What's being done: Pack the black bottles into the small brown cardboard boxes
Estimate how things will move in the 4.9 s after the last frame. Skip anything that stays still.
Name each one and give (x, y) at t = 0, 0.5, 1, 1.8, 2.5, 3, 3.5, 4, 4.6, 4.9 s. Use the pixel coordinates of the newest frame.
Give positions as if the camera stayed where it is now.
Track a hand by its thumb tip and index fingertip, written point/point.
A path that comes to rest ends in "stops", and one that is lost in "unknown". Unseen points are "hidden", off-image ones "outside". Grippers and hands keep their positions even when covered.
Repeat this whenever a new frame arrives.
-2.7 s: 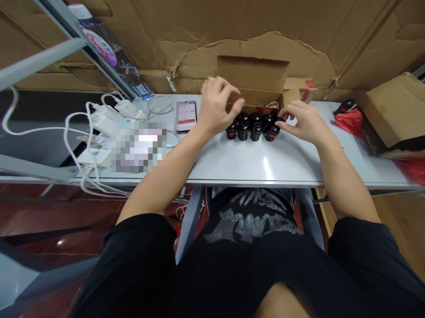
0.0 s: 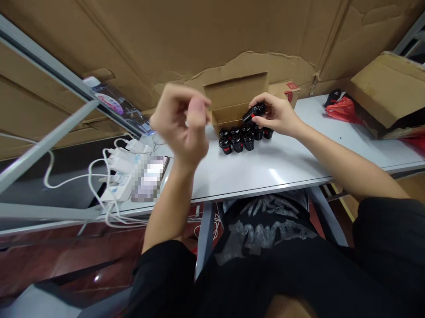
black bottle with red label: (254, 112) (229, 106) (230, 107) stops
left hand: (196, 87)/(203, 104) (217, 115)/(208, 118) (218, 118)/(216, 118) (218, 117)/(217, 118) (226, 117)/(222, 116) stops
right hand: (248, 124)/(247, 109) (220, 115)/(222, 102) (225, 115)/(224, 103) (229, 116)/(225, 105) (228, 118)/(225, 106) (227, 117)/(225, 105) (228, 121)/(226, 108) (228, 117)/(227, 107) (229, 120)/(226, 107) (227, 116)/(225, 105)

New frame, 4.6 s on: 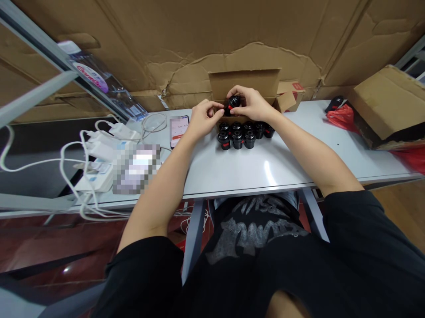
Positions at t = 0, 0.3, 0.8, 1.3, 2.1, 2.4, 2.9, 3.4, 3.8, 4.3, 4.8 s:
black bottle with red label: (232, 104) (234, 103) (235, 104) (233, 105) (228, 105) (222, 104) (222, 108) stops
left hand: (225, 111)/(222, 110) (226, 110)/(222, 109) (225, 110)/(222, 108) (225, 112)/(223, 110) (234, 113)/(229, 98) (223, 112)/(226, 101) (220, 118)/(218, 106) (221, 116)/(221, 107) (223, 115)/(217, 109) (224, 108)/(222, 106) (225, 151)/(222, 140)
right hand: (230, 114)/(228, 99) (228, 110)/(227, 98) (232, 112)/(230, 100) (231, 115)/(229, 102) (234, 111)/(224, 95) (238, 106)/(227, 95) stops

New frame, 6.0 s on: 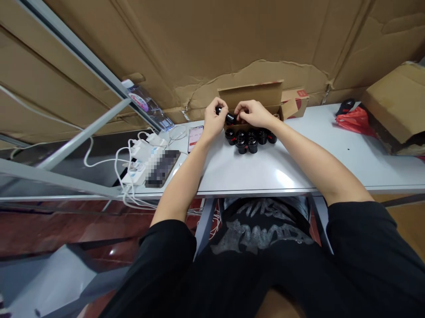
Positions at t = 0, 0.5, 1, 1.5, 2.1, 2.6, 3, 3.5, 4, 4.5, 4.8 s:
right hand: (243, 116)/(235, 114) (244, 116)/(235, 115) (236, 121)/(232, 116) (235, 117)/(233, 108) (236, 119)/(234, 107) stops

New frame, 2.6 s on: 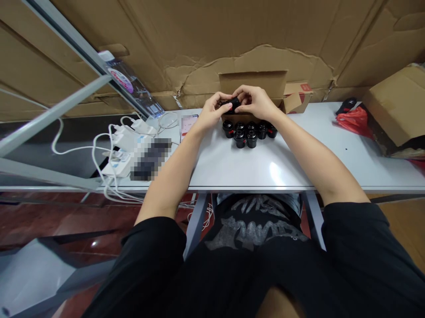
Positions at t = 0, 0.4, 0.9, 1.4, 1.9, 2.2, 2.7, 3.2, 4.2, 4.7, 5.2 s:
left hand: (233, 106)/(232, 100) (234, 107)/(233, 101) (233, 105)/(235, 101) (232, 104)/(235, 102) (236, 109)/(235, 103) (232, 103)/(235, 103) (234, 107)/(235, 101) (234, 105)/(236, 102) (234, 105)/(235, 99) (229, 99)/(234, 100) (225, 97)/(225, 102)

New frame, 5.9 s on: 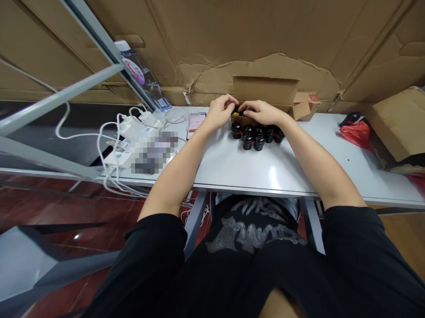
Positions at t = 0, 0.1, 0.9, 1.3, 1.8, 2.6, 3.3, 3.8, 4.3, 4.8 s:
black bottle with red label: (237, 131) (237, 131) (234, 131) (232, 122) (241, 102) (259, 93) (260, 100) (260, 101) stops
left hand: (235, 105)/(237, 105) (236, 107)/(237, 106) (239, 133)/(231, 125) (235, 127)/(232, 116) (243, 104)/(240, 95) (233, 91)/(232, 96) (233, 105)/(236, 108) (237, 106)/(238, 109) (240, 105)/(238, 106) (240, 104)/(238, 108)
right hand: (244, 115)/(237, 112) (244, 115)/(236, 113) (247, 107)/(243, 109) (244, 104)/(244, 108) (238, 113)/(237, 99) (255, 88)/(251, 87) (253, 94)/(255, 97) (250, 107)/(253, 99) (251, 102)/(250, 98) (248, 112)/(251, 100)

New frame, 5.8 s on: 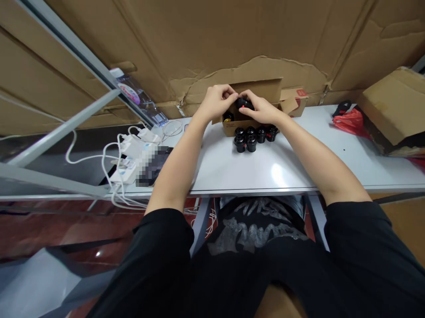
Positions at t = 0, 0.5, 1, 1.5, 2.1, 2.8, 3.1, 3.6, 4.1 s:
black bottle with red label: (244, 104) (240, 102) (241, 116) (243, 117) (236, 120) stops
black bottle with red label: (240, 144) (240, 144) (240, 144) (240, 144) (240, 144) (240, 144) (240, 144) (238, 145) (227, 112)
left hand: (243, 94)/(234, 98) (245, 103)/(238, 95) (237, 123)/(239, 116) (237, 122)/(240, 122) (230, 112)/(230, 113) (229, 115)/(232, 115) (239, 123)/(239, 121) (239, 151)/(237, 143) (229, 104)/(226, 109)
right hand: (239, 111)/(238, 101) (239, 97)/(239, 91) (246, 106)/(240, 111) (246, 111)/(239, 114) (246, 118)/(240, 122) (243, 120)/(237, 124) (242, 119)/(239, 125) (238, 115)/(239, 119) (243, 103)/(241, 111)

